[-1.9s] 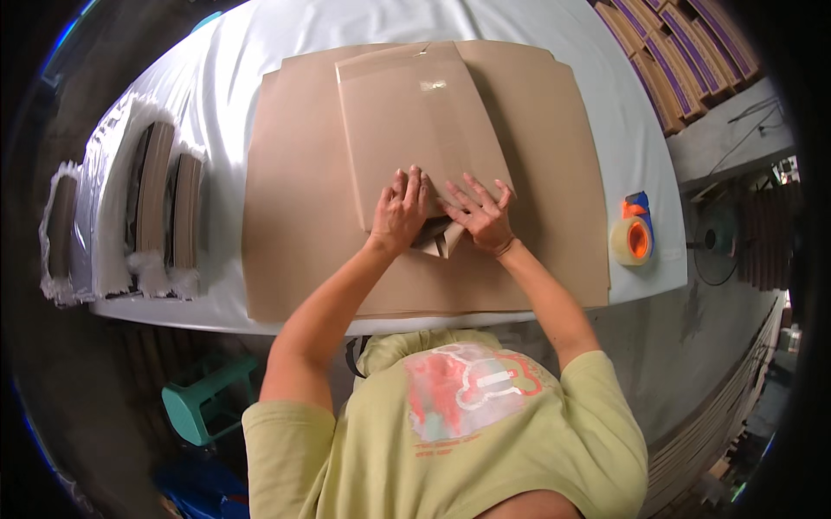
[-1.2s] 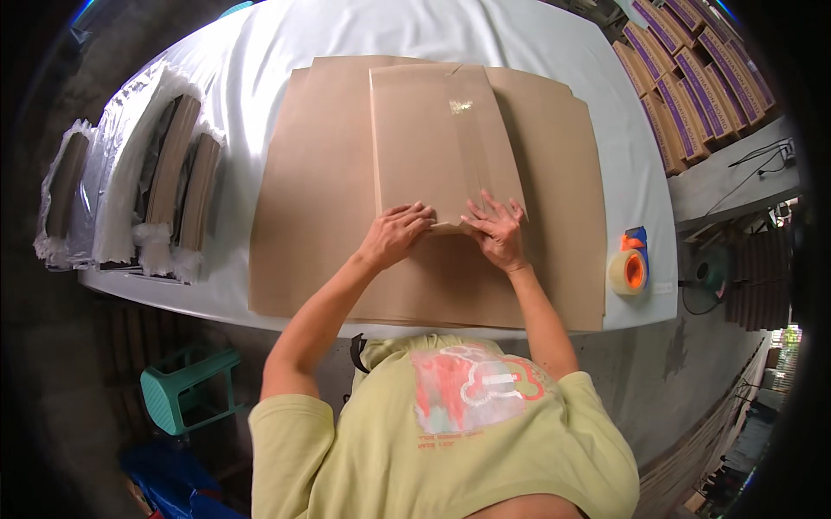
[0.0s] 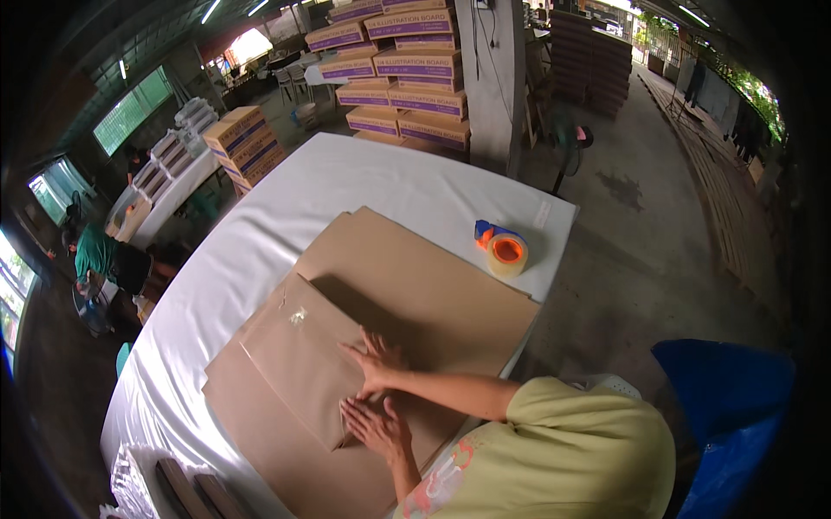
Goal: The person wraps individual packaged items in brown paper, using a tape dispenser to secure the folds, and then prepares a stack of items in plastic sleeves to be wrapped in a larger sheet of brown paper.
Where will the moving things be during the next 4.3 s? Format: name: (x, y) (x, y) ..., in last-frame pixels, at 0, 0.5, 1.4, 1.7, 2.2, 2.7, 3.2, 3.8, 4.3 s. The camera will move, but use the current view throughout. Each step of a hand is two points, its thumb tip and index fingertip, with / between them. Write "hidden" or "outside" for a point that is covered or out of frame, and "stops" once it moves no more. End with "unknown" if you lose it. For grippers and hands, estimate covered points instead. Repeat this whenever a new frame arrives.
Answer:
blue and orange tape dispenser: (503, 248) (503, 248) (491, 262) (485, 266) (472, 219) (349, 375) (339, 409) (364, 381) (350, 395)
left hand: (386, 399)/(347, 401) (387, 396)/(348, 399) (354, 363)/(329, 366) (347, 355)/(319, 366) (357, 385)/(327, 416) (376, 379)/(337, 379) (314, 422)/(337, 384) (316, 404)/(315, 398) (325, 409)/(299, 434)
right hand: (363, 399)/(342, 343) (366, 398)/(341, 352) (489, 280)/(493, 244) (488, 271)/(482, 254) (484, 216)/(464, 210) (384, 357)/(333, 356) (364, 378)/(331, 402) (394, 362)/(363, 380) (366, 385)/(344, 397)

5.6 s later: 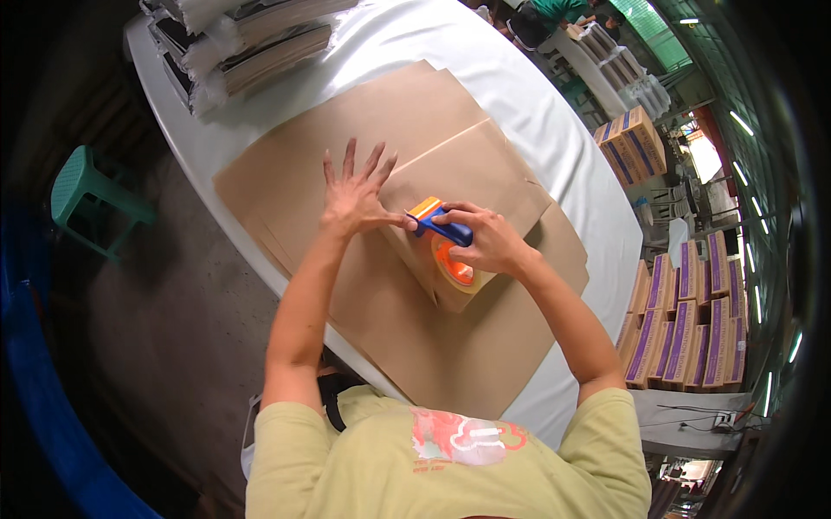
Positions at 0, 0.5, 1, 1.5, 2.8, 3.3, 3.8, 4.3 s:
blue and orange tape dispenser: (448, 243) (468, 267) (511, 297) (546, 373) (420, 214) (443, 244) (493, 310) (512, 306)
left hand: (414, 235)/(400, 161) (436, 278)/(430, 197) (430, 279)/(430, 204) (437, 278)/(441, 209) (382, 186)/(381, 185) (377, 184)/(377, 186) (372, 178)/(370, 181) (370, 177)/(368, 180)
right hand: (456, 250)/(440, 221) (473, 270)/(453, 243) (499, 283)/(494, 272) (529, 363)/(530, 361) (431, 219)/(418, 196) (452, 245)/(442, 223) (501, 316)/(489, 289) (498, 304)/(500, 300)

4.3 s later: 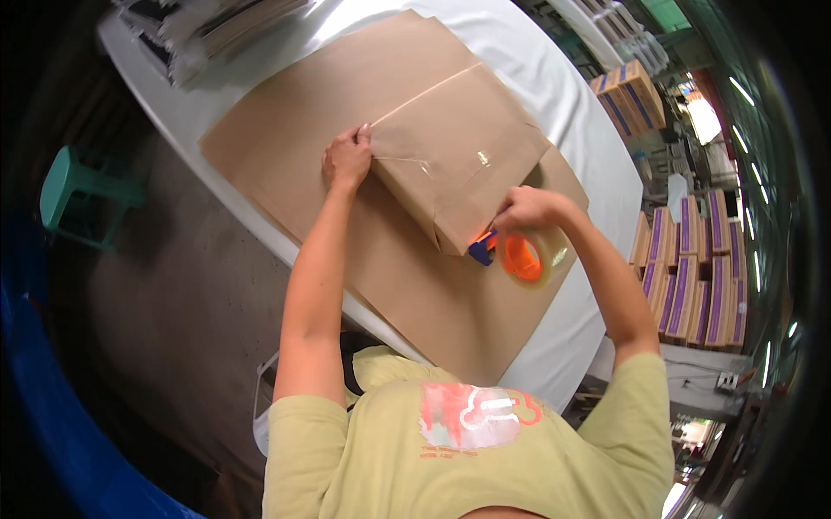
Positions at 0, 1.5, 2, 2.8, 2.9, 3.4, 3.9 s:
brown paper-wrapped package: (454, 153) (470, 149) (491, 158) (521, 111) (515, 121) (507, 252) (666, 293)
blue and orange tape dispenser: (519, 250) (548, 379) stops
left hand: (366, 126)/(363, 130) (358, 110)/(364, 110) (395, 84)/(413, 102) (420, 34)/(444, 41) (403, 51)/(425, 53) (386, 258)/(393, 178) (655, 262)/(648, 239)
right hand: (505, 249)/(506, 246) (482, 235)/(495, 221) (557, 277)/(547, 233) (494, 239)/(569, 233) (490, 227)/(549, 212) (524, 311)/(547, 267) (638, 347)/(660, 332)

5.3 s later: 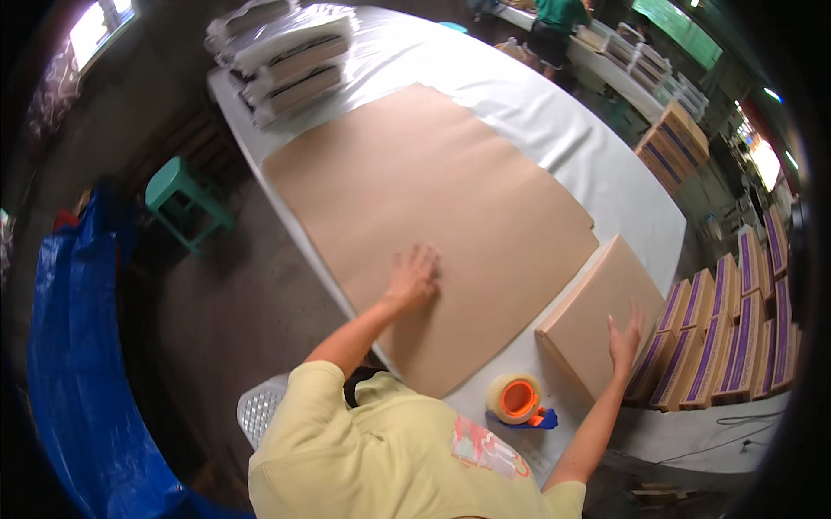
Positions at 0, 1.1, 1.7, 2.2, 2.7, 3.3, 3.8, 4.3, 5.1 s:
stack of black boards in plastic sleeves: (288, 35) (288, 35) (288, 35) (288, 35) (288, 43) (289, 41) (272, 52) (273, 62) (266, 65)
left hand: (445, 287)/(444, 255) (344, 224)/(343, 197) (276, 140)/(275, 124) (228, 69)/(241, 74) (239, 52)/(245, 60) (246, 43)/(248, 47) (221, 73)/(221, 69) (223, 63)/(239, 74) (224, 77)/(241, 74)
right hand: (609, 324)/(629, 302) (436, 279)/(455, 260) (429, 256)/(441, 237) (273, 88)/(274, 86) (260, 64)/(292, 66) (262, 58)/(281, 68) (249, 87)/(280, 84) (263, 61)/(306, 69) (243, 83)/(294, 77)

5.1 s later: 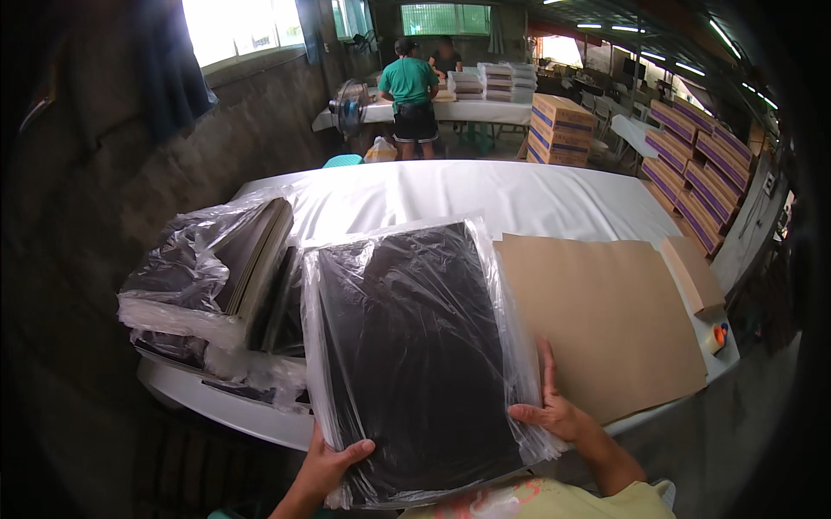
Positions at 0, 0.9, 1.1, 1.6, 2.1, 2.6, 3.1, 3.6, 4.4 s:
stack of black boards in plastic sleeves: (413, 361) (406, 377) (407, 392) (497, 384) (598, 325) (646, 355) (709, 296) (686, 296) (688, 304)
left hand: (374, 441)/(343, 404) (393, 473)/(390, 455) (398, 482)/(390, 465) (503, 482)/(474, 468) (561, 398)/(548, 377) (572, 370)/(540, 350) (703, 329)/(706, 283) (693, 333)/(685, 273) (695, 309)/(696, 266)
right hand: (512, 413)/(547, 340) (498, 415)/(508, 388) (498, 431)/(510, 401) (591, 421)/(592, 393) (665, 354)/(660, 335) (699, 312)/(682, 297) (745, 298)/(734, 276) (725, 327)/(724, 247) (714, 327)/(700, 274)

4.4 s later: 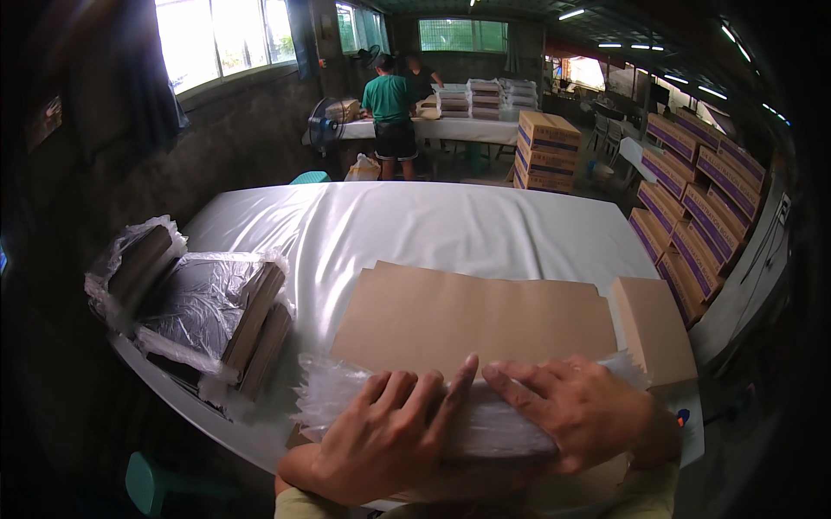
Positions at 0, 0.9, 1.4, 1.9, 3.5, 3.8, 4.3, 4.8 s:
right hand: (523, 472)/(494, 372) (533, 443)/(486, 373) (533, 449)/(487, 376) (532, 445)/(486, 379) (528, 446)/(484, 438) (525, 458)/(482, 437) (527, 459)/(482, 436) (531, 457)/(486, 429)

